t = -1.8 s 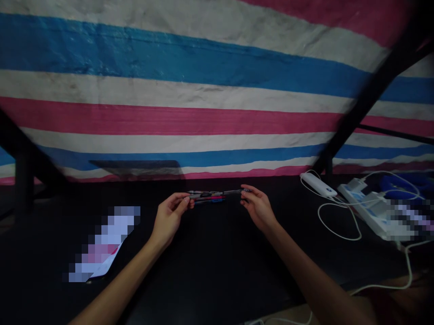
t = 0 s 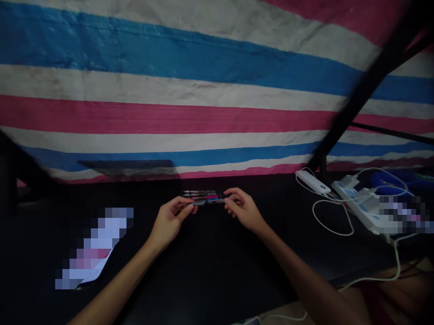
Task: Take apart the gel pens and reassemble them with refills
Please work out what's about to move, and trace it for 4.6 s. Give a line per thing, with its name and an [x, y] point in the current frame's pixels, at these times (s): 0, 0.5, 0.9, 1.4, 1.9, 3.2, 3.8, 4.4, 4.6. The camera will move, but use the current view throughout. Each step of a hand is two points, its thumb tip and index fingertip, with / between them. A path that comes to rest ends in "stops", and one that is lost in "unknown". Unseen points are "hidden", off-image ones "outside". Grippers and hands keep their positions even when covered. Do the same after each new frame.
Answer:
black gel pen with grey grip: [211, 201] [214, 201] [213, 203] [212, 205] [216, 207] [221, 209] stops
left hand: [196, 206]/[194, 203] [195, 206]/[193, 203] [195, 207]/[194, 204] [194, 207]/[194, 204] [197, 212]/[199, 209] [205, 221]/[203, 228] [204, 212]/[208, 223] [207, 216]/[207, 226] [207, 217]/[207, 227]
right hand: [226, 201]/[225, 195] [225, 206]/[226, 192] [222, 208]/[222, 198] [221, 208]/[220, 203] [226, 204]/[229, 209] [228, 196]/[229, 207] [229, 195]/[226, 202] [226, 198]/[225, 207] [227, 198]/[225, 208]

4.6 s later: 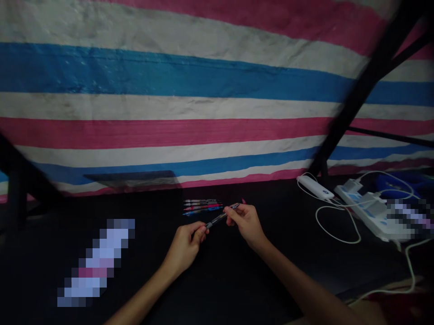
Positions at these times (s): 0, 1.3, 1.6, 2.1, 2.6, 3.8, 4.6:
black gel pen with grey grip: [221, 217] [254, 214] [255, 212] [255, 215] [241, 215] [248, 217] [247, 215]
left hand: [208, 227]/[208, 237] [205, 226]/[207, 228] [201, 224]/[203, 225] [194, 221]/[197, 216] [191, 223]/[195, 214] [192, 224]/[196, 221] [190, 225]/[196, 219]
right hand: [226, 207]/[226, 217] [265, 188]/[264, 202] [266, 188]/[266, 202] [264, 190]/[266, 201] [238, 201]/[235, 193] [244, 205]/[244, 198] [245, 206]/[246, 204]

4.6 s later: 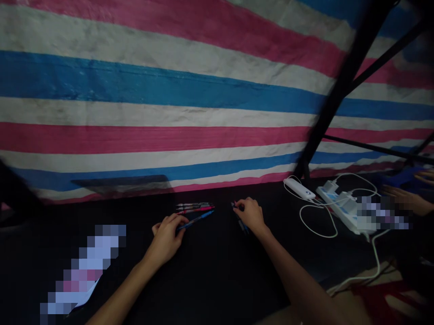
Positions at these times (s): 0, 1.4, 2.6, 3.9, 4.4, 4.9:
blue gel pen: [196, 220] [201, 222] [207, 214] [201, 231] [199, 228] [206, 215]
left hand: [183, 230]/[189, 224] [189, 221]/[189, 220] [193, 223]/[190, 218] [187, 232]/[182, 240] [187, 232]/[185, 238] [186, 222]/[188, 224]
right hand: [236, 209]/[237, 208] [215, 221]/[216, 225] [218, 217]/[216, 209] [209, 226]/[211, 239] [210, 230]/[202, 223] [220, 217]/[215, 213]

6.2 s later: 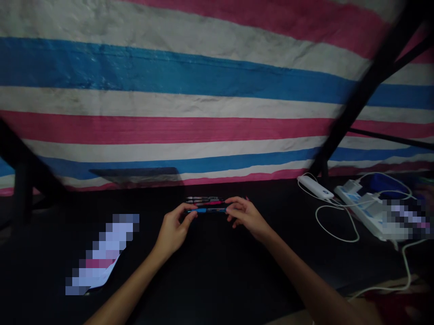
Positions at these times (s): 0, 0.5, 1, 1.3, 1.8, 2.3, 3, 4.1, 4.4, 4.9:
blue gel pen: [211, 210] [214, 206] [208, 202] [208, 202] [206, 202] [212, 209] stops
right hand: [227, 210]/[226, 206] [230, 210]/[230, 204] [238, 200]/[237, 195] [239, 200]/[238, 195] [238, 201]/[237, 195] [228, 210]/[227, 207] [229, 204]/[227, 206] [227, 208]/[227, 220] [225, 213]/[226, 216] [226, 213]/[226, 213]

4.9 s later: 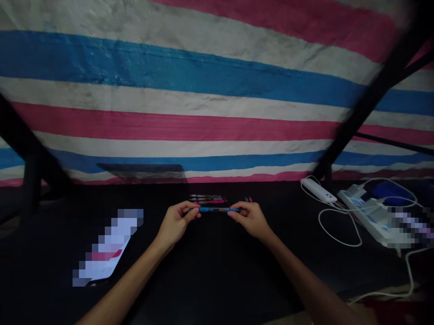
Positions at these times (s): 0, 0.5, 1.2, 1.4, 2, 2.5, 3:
blue gel pen: [218, 209] [220, 210] [227, 212] [228, 214] [228, 211] [253, 201] [262, 214]
left hand: [200, 209]/[201, 209] [202, 212]/[202, 211] [208, 216]/[210, 228] [209, 222]/[205, 233] [210, 220]/[207, 230] [215, 223]/[219, 221] [198, 216]/[201, 206]
right hand: [230, 212]/[230, 213] [231, 212]/[233, 218] [232, 212]/[230, 216] [230, 214]/[230, 217] [231, 209]/[231, 217] [260, 187]/[257, 195] [254, 199]/[258, 205]

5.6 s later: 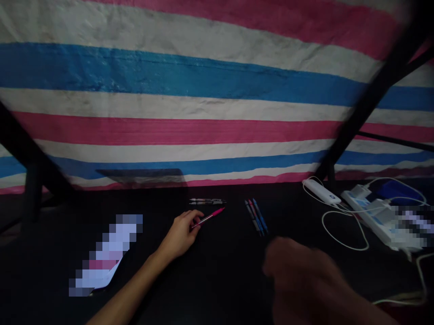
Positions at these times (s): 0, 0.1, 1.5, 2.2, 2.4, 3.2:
pink gel pen: [207, 218] [206, 218] [209, 208] [210, 222] [210, 224] [213, 213]
left hand: [198, 225]/[205, 219] [197, 226]/[204, 220] [198, 214]/[197, 210] [201, 225]/[198, 230] [202, 224]/[197, 231] [202, 220]/[204, 215]

